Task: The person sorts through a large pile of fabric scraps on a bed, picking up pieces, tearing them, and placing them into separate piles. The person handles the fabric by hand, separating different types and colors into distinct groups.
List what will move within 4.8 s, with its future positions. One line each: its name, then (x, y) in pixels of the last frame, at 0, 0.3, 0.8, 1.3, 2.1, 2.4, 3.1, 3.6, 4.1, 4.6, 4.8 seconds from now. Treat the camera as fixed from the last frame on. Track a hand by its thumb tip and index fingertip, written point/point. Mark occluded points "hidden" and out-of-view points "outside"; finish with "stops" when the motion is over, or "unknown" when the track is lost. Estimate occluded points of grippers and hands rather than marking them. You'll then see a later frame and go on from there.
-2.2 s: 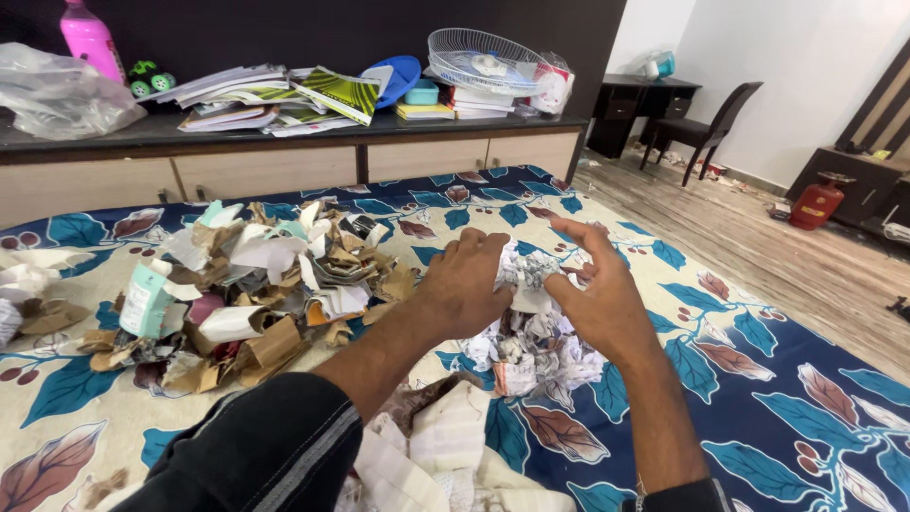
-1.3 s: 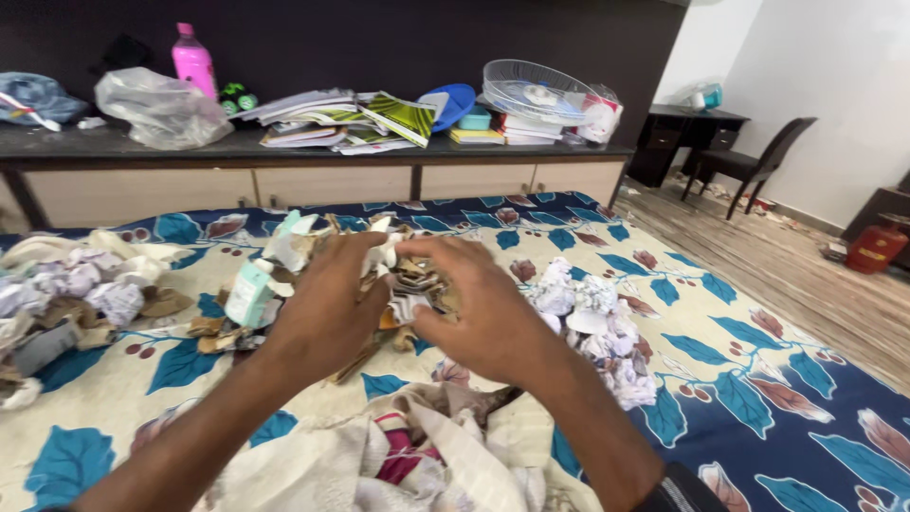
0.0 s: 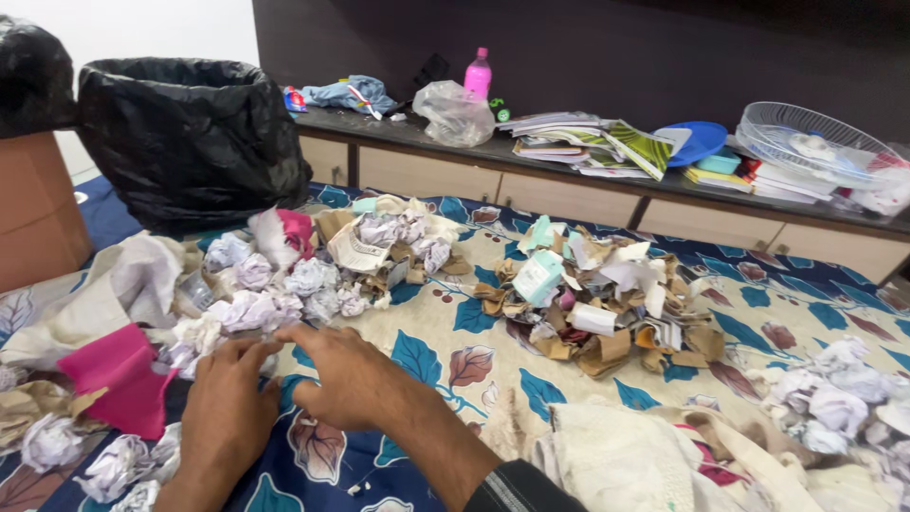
small crumpled printed paper ball: (270, 366) (270, 366) (293, 355) (301, 362) (294, 371) (301, 360) (317, 360) (315, 362) (344, 345) (415, 334) (465, 336)
small crumpled white paper scrap: (168, 447) (168, 447) (168, 447) (175, 439) (187, 427) (236, 364) (272, 366) (272, 364) (298, 354) (371, 350) (425, 335)
left hand: (276, 385)/(271, 343) (265, 383)/(258, 346) (282, 348)/(283, 337) (266, 346)/(272, 347) (207, 445)/(215, 413) (266, 360)/(258, 347) (286, 376)/(286, 350) (267, 368)/(285, 355) (293, 363)/(312, 331) (373, 351)/(372, 339) (421, 340)/(430, 314)
right hand: (301, 390)/(278, 336) (293, 400)/(272, 342) (285, 386)/(291, 332) (294, 375)/(298, 349) (289, 383)/(292, 362) (297, 374)/(293, 344) (302, 379)/(303, 343) (295, 375)/(313, 344) (324, 368)/(336, 326) (403, 361)/(415, 315) (458, 359)/(462, 315)

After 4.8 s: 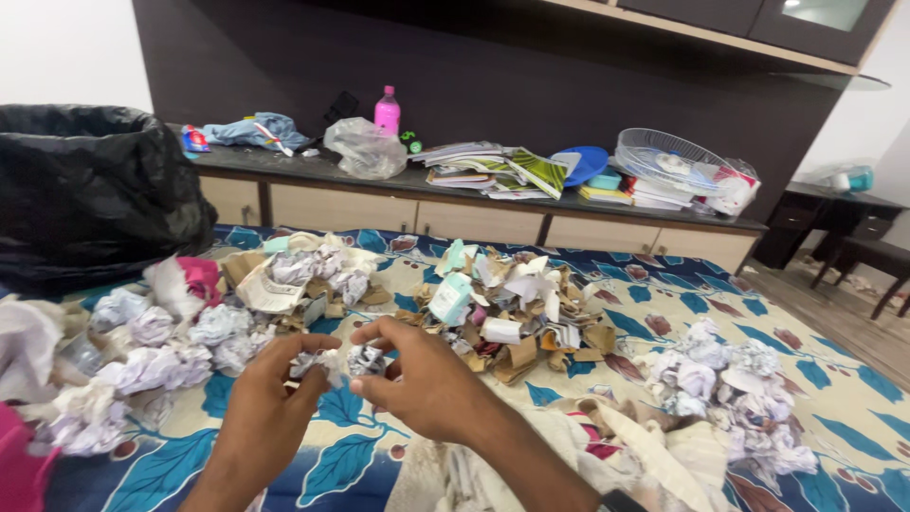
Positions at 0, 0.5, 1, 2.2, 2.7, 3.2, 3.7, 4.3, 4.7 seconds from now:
small crumpled printed paper ball: (365, 361) (519, 329) (687, 343) hidden hidden hidden hidden hidden hidden
small crumpled white paper scrap: (316, 366) (500, 326) (673, 321) hidden hidden hidden hidden hidden hidden
left hand: (321, 372)/(330, 345) (490, 334)/(492, 315) (654, 329)/(659, 316) (735, 344)/(733, 326) (730, 349)/(732, 312) (677, 328)/(680, 299) (521, 278)/(512, 267) (206, 372)/(204, 359) (111, 480)/(108, 454)
right hand: (353, 385)/(357, 342) (518, 347)/(516, 318) (674, 358)/(688, 341) (736, 404)/(756, 374) (738, 408)/(765, 373) (714, 370)/(741, 343) (555, 300)/(567, 276) (228, 376)/(250, 341) (148, 455)/(173, 426)

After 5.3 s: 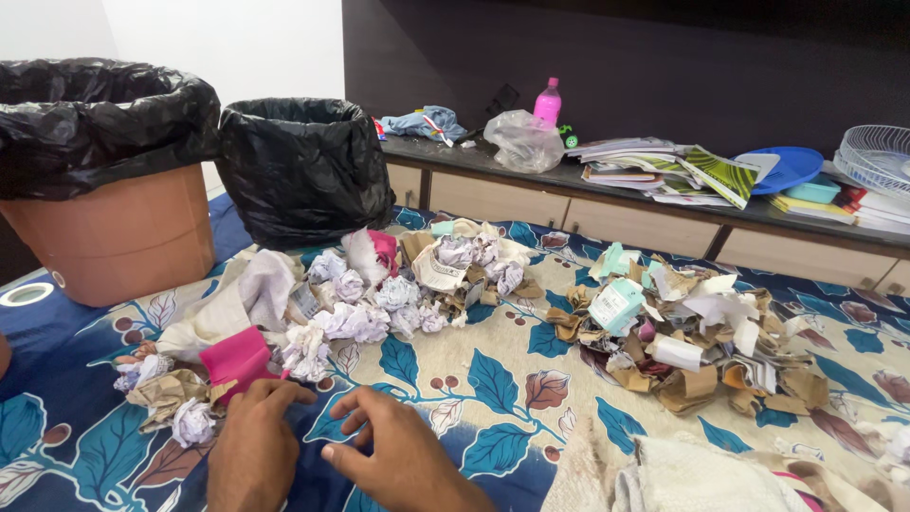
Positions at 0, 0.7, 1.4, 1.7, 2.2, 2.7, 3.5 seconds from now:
round crumpled white paper ball: hidden (340, 426) (355, 422) (355, 415) (350, 403) (393, 413) (411, 420)
left hand: (278, 425)/(309, 399) (331, 389)/(348, 364) (284, 384)/(308, 367) (354, 421)/(356, 389) (351, 407)/(347, 384) (389, 418)/(391, 386) (405, 425)/(403, 394)
right hand: (328, 454)/(340, 417) (325, 448)/(341, 400) (349, 438)/(354, 389) (353, 441)/(365, 384) (344, 432)/(365, 369) (399, 417)/(395, 385) (406, 419)/(417, 399)

